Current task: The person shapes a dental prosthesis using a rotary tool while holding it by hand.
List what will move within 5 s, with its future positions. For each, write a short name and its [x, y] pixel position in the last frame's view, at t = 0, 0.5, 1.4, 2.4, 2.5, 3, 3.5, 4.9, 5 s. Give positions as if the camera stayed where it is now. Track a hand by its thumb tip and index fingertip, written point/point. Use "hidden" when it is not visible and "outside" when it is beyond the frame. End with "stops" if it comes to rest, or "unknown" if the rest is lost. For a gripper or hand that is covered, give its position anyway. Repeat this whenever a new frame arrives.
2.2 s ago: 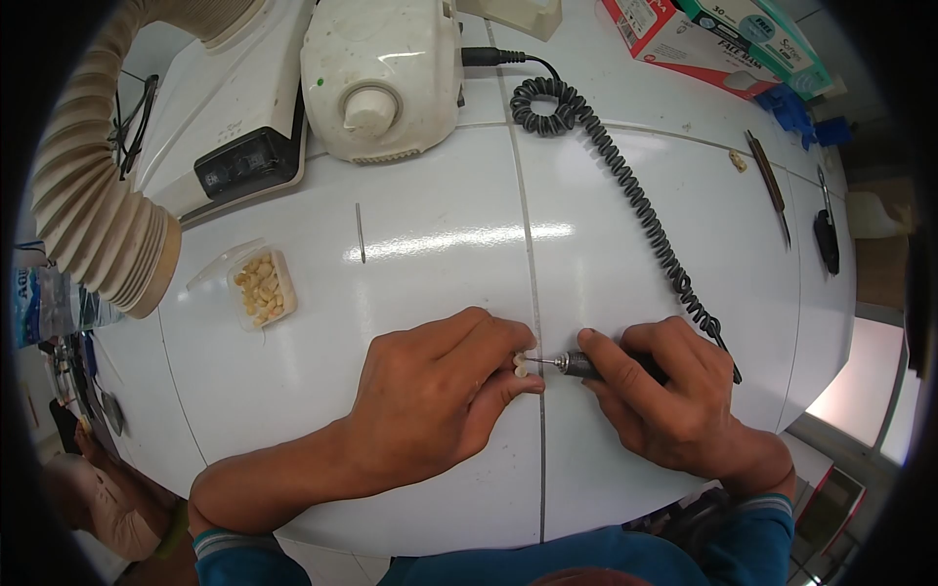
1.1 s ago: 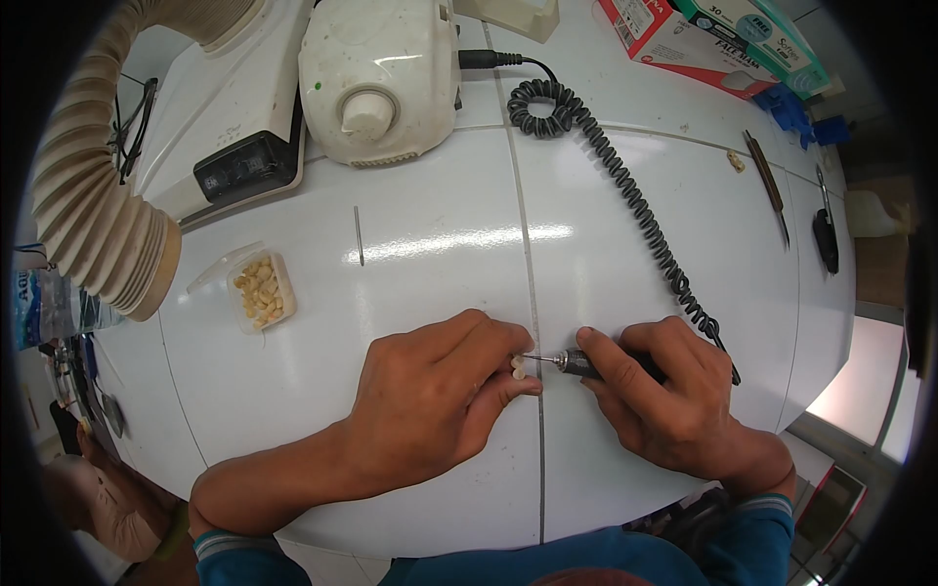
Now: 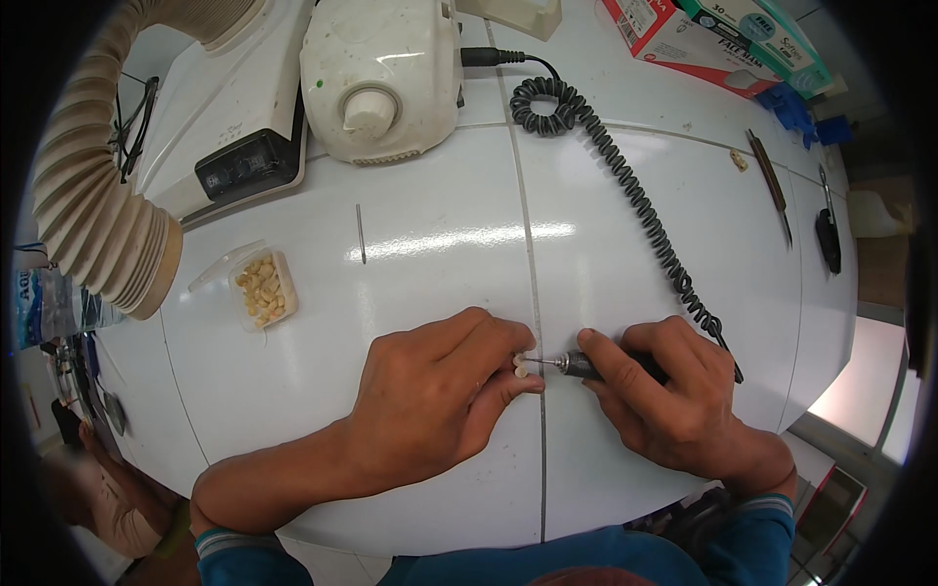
small ivory dental prosthesis: [520, 365] [522, 364] hidden [522, 361] [521, 355] [523, 349] [523, 345] [529, 357] [529, 358]
black rotary handpiece with coiled cord: [614, 366] [614, 367] [614, 366] [620, 364] [626, 365] [632, 361] [636, 357] [625, 359] [626, 358]
right hand: [595, 381]/[586, 337] [595, 381]/[583, 339] [595, 378]/[586, 337] [602, 374]/[593, 335] [604, 375]/[598, 337] [613, 370]/[612, 343] [612, 367]/[611, 339] [604, 369]/[601, 342] [603, 369]/[601, 342]

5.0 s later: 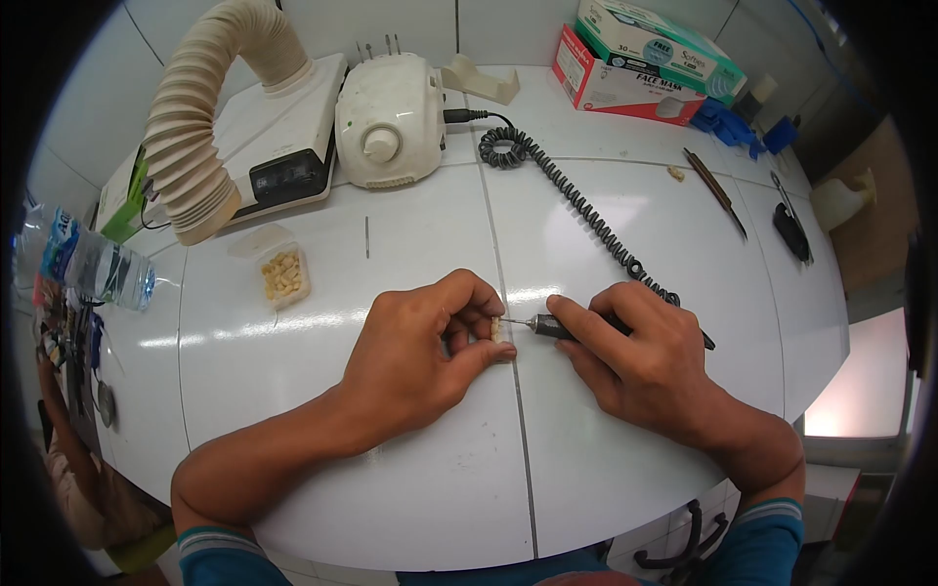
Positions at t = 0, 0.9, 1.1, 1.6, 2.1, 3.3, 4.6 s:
small ivory dental prosthesis: [498, 330] [492, 327] [492, 328] [491, 328] [493, 316] [500, 310] [492, 308]
left hand: [505, 356]/[486, 317] [499, 347]/[492, 316] [498, 348]/[492, 317] [496, 349]/[494, 314] [496, 332]/[502, 308] [488, 328]/[507, 294] [491, 325]/[491, 294]

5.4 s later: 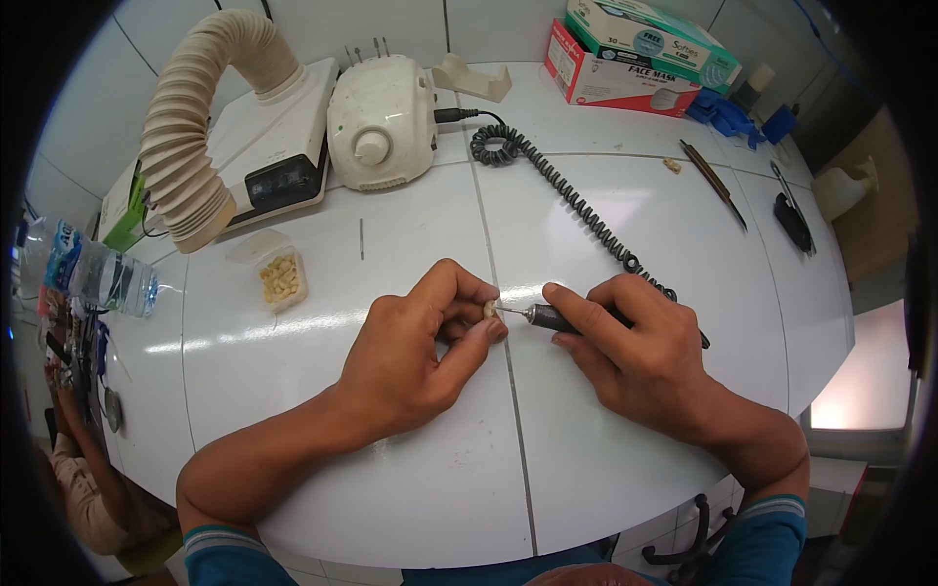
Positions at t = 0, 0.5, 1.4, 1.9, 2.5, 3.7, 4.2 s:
left hand: [495, 327]/[481, 303] [488, 327]/[481, 305] [486, 325]/[478, 307] [489, 325]/[480, 308] [484, 323]/[484, 304] [491, 329]/[502, 292] [492, 333]/[494, 303]

